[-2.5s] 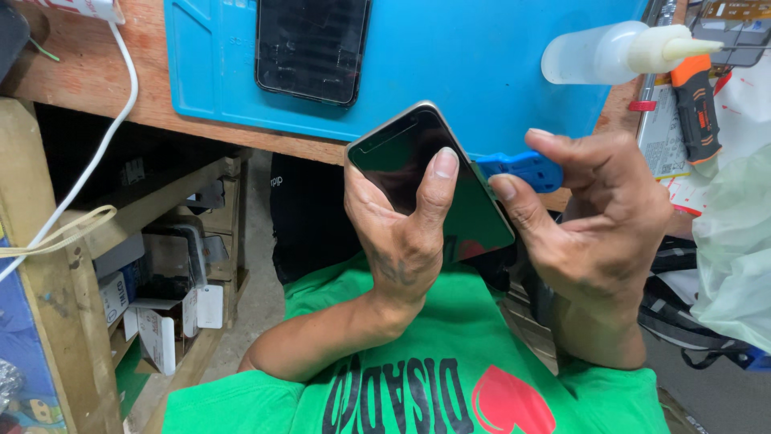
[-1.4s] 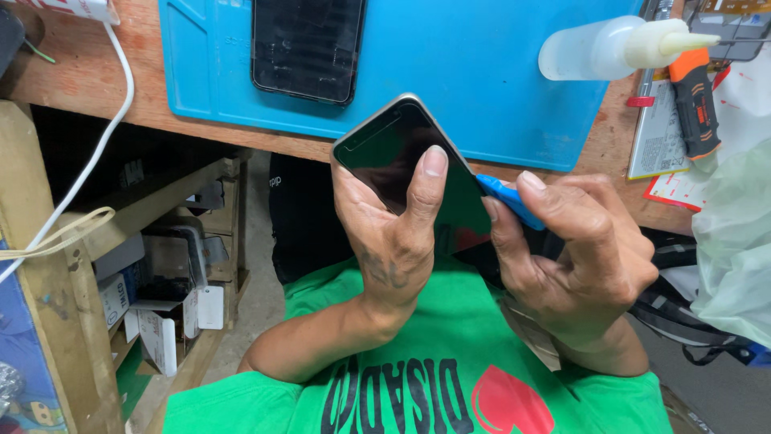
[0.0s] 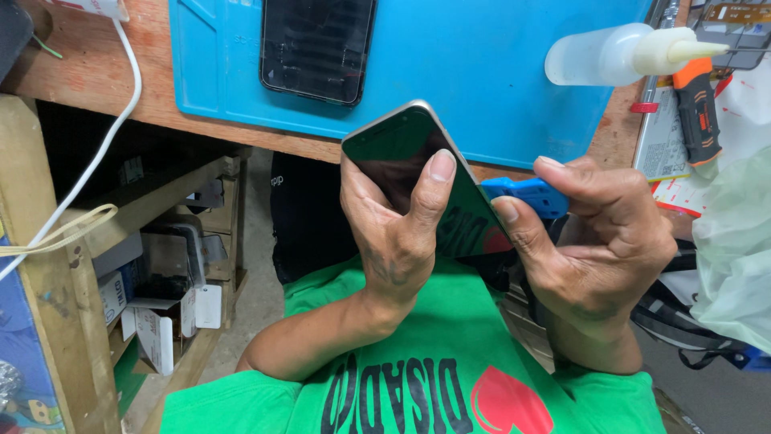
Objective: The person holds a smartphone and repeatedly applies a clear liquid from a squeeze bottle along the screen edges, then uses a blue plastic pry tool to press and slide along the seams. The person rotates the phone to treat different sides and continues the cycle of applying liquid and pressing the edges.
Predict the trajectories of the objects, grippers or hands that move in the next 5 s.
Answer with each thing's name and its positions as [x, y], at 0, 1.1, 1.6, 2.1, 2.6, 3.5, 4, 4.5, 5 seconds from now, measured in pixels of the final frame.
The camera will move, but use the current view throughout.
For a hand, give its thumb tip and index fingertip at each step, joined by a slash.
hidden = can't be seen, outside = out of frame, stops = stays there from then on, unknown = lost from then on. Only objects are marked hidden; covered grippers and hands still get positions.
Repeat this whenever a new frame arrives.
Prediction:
blue plastic pry tool: [526, 199] [513, 154] [511, 149] [512, 151] [517, 162] [516, 167] [516, 166] [516, 178] [514, 182]
translucent squeeze bottle with needle tip: [616, 55] [616, 55] [641, 127] [565, 251] [566, 241] [567, 239] [570, 238] [567, 235] [566, 232]
left hand: [444, 163]/[413, 147] [423, 148]/[403, 104] [416, 147]/[399, 104] [414, 150]/[401, 102] [427, 165]/[408, 105] [428, 166]/[409, 111] [424, 165]/[407, 108] [433, 166]/[415, 116] [431, 170]/[417, 123]
right hand: [501, 203]/[550, 172] [589, 110]/[702, 45] [580, 165]/[634, 95] [570, 287]/[553, 226] [573, 275]/[556, 227] [574, 264]/[557, 230] [583, 266]/[560, 226] [576, 262]/[559, 233] [579, 256]/[561, 233]

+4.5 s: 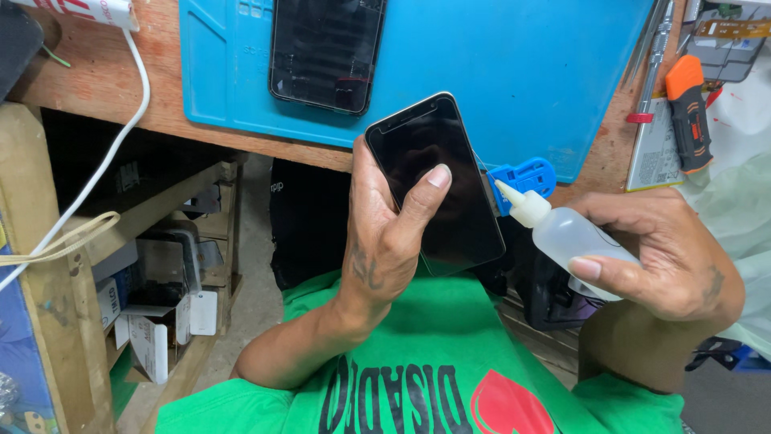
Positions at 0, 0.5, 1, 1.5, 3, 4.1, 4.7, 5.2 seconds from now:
black smartphone with gold frame: [435, 183] [434, 186] [436, 189] [434, 192] [451, 194] [463, 152] [478, 152] [484, 153]
blue plastic pry tool: [522, 182] [520, 186] [520, 194] [518, 199] [536, 216] [548, 164] [557, 185] [561, 189]
translucent squeeze bottle with needle tip: [570, 239] [569, 236] [571, 230] [577, 215] [612, 34] stops
left hand: [441, 170]/[423, 122] [440, 174]/[424, 129] [444, 177]/[426, 123] [445, 180]/[428, 132] [449, 166]/[442, 123] [462, 128]/[447, 85] [524, 146]/[462, 82] [528, 140]/[462, 69]
right hand: [579, 265]/[560, 238] [581, 260]/[562, 238] [587, 250]/[566, 226] [590, 236]/[578, 218] [557, 223]/[569, 174] [540, 171]/[562, 131] [539, 211]/[580, 129] [554, 220]/[588, 143]

